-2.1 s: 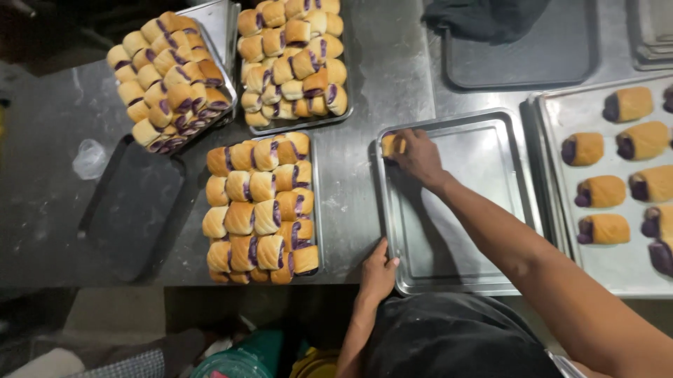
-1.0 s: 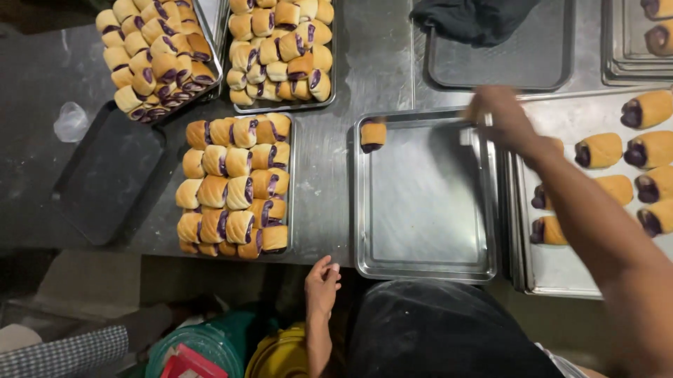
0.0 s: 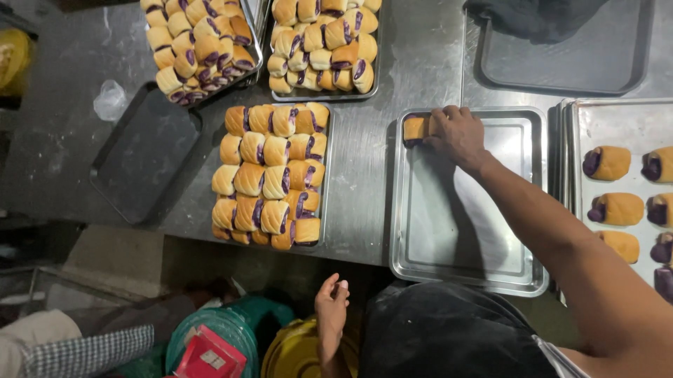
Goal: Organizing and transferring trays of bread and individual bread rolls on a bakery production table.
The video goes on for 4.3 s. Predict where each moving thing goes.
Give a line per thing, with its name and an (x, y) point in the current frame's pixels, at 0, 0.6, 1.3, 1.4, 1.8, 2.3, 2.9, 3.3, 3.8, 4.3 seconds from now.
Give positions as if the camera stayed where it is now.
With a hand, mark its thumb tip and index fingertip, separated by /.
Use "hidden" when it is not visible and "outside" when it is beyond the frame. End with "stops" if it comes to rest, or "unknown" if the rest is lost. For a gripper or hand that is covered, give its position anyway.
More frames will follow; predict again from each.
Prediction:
golden bread roll with purple filling: (607, 163) (607, 163) (597, 171) (589, 161) (464, 126) stops
golden bread roll with purple filling: outside outside outside outside outside outside outside (556, 110) (491, 122) (491, 126)
left hand: (345, 283)/(339, 275) (349, 272)/(344, 264) (362, 267)/(357, 258) (369, 266)/(364, 256) (360, 274)/(354, 264) (354, 280)/(349, 272) (362, 278)/(354, 269) (364, 272)/(354, 264) (355, 285)/(346, 279) (361, 271)/(352, 267)
right hand: (427, 144)/(434, 111) (430, 146)/(435, 113) (590, 159)/(616, 152) (575, 160)/(592, 147) (463, 143)/(463, 111) (509, 129)/(522, 108) outside (544, 132)/(561, 98) (489, 141)/(500, 107) (633, 168)/(671, 149)

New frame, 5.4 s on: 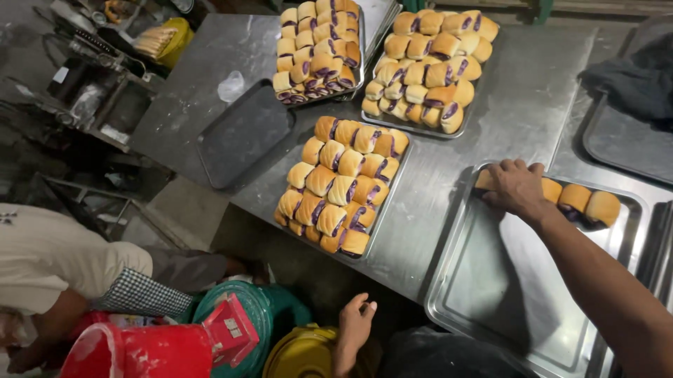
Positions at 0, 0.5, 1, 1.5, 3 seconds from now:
right hand: (487, 199)/(487, 168) (479, 192)/(488, 165) (505, 194)/(514, 174) (499, 200)/(514, 174) (548, 216)/(568, 185)

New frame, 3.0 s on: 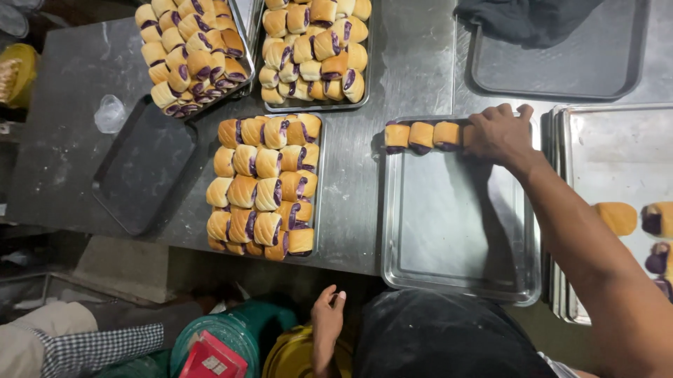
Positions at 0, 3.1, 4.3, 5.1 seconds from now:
golden bread roll with purple filling: hidden (599, 92) (512, 133) (520, 133)
left hand: (343, 292)/(335, 286) (354, 298)/(346, 291) (351, 301)/(342, 295) (382, 270)/(378, 258)
right hand: (464, 155)/(472, 121) (582, 117)/(597, 93) (490, 160)/(499, 115) (527, 187)/(553, 163)

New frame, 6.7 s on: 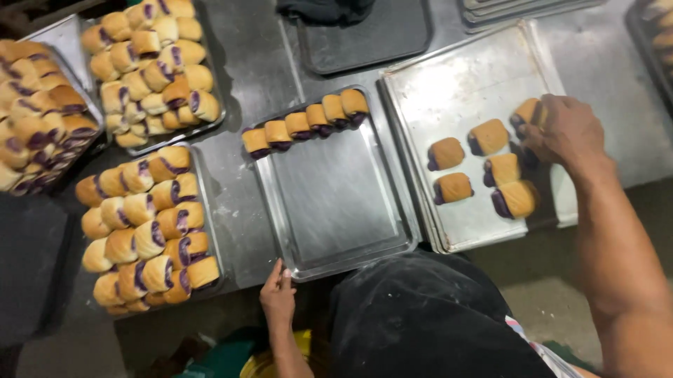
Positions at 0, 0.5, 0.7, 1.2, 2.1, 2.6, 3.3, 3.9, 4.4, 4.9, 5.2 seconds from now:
golden bread roll with purple filling: (529, 116) (493, 95) (379, 116) (267, 166) stops
golden bread roll with purple filling: (446, 154) (446, 154) (446, 154) (446, 154) (446, 154) (443, 156) (405, 125) (304, 159) (306, 158) (289, 155) (270, 161)
left hand: (289, 271)/(280, 259) (291, 269)/(282, 258) (284, 241)/(276, 228) (281, 229)/(273, 218) (272, 186)/(245, 172) (274, 167)/(258, 170) (263, 207)/(260, 198) (261, 212)/(257, 199) (264, 212)/(258, 198) (267, 211)/(264, 197) (266, 197)/(251, 182)
right hand: (526, 129)/(544, 108) (483, 118)/(489, 114) (372, 138)/(381, 105) (265, 182)/(260, 156) (458, 135)/(467, 121) (440, 157)/(459, 140) (395, 144)/(415, 114) (302, 177)/(307, 143) (303, 176)/(311, 144) (290, 171)/(293, 140) (279, 176)/(269, 146)

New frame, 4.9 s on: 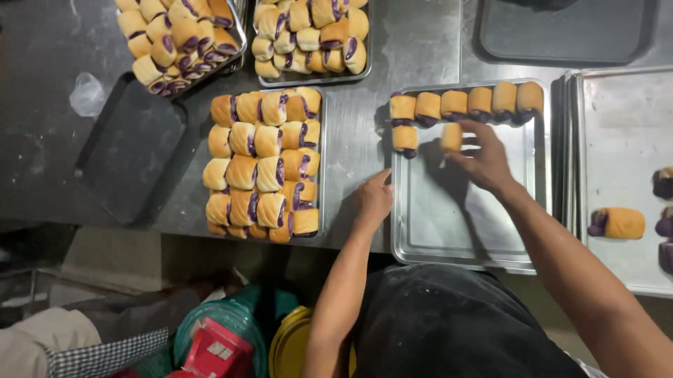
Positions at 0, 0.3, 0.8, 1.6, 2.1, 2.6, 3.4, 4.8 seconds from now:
golden bread roll with purple filling: (451, 138) (425, 137) (423, 140) (429, 142) stops
golden bread roll with purple filling: (617, 223) (617, 223) (617, 223) (601, 219) (449, 137) (440, 137) (449, 141) (449, 141)
golden bread roll with purple filling: (664, 182) (664, 182) (664, 182) (664, 182) (664, 182) (664, 182) (566, 147) (476, 141)
golden bread roll with purple filling: (665, 222) (665, 222) (665, 222) (665, 222) (665, 222) (665, 222) (665, 222) outside
left hand: (390, 186)/(389, 170) (398, 172)/(387, 152) (402, 154)/(394, 138) (401, 190)/(393, 179) (416, 173)/(413, 144) (430, 154)/(426, 126) (442, 171)/(440, 146) (474, 156)/(478, 125)
right hand: (447, 154)/(460, 124) (426, 155)/(432, 122) (425, 157)/(432, 126) (588, 219)/(606, 200) (461, 150)/(448, 123) (460, 142)/(453, 120) (551, 163)/(577, 133) (647, 218)/outside

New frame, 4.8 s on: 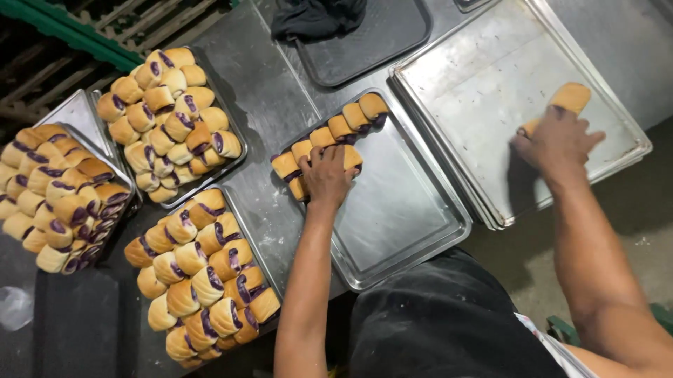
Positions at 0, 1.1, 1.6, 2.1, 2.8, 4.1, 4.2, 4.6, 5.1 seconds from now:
golden bread roll with purple filling: (532, 129) (364, 151) (365, 149) (360, 147) stops
golden bread roll with purple filling: (563, 156) (563, 156) (438, 148) (377, 138) (378, 138) (389, 126) (388, 127) (384, 129) (380, 132)
left hand: (356, 171)/(342, 147) (367, 164)/(355, 142) (366, 165)/(355, 143) (334, 241)/(320, 230) (302, 276)/(293, 270) (343, 187)/(324, 157) (352, 177)/(338, 147) (357, 166)/(340, 150) (359, 168)/(342, 150)
right hand: (512, 141)/(548, 118) (490, 142)/(514, 122) (428, 169)/(445, 128) (371, 161)/(382, 125) (369, 156)/(386, 130) (371, 160)/(356, 140) (372, 153)/(357, 138) (365, 152)/(366, 138) (387, 152)/(374, 131)

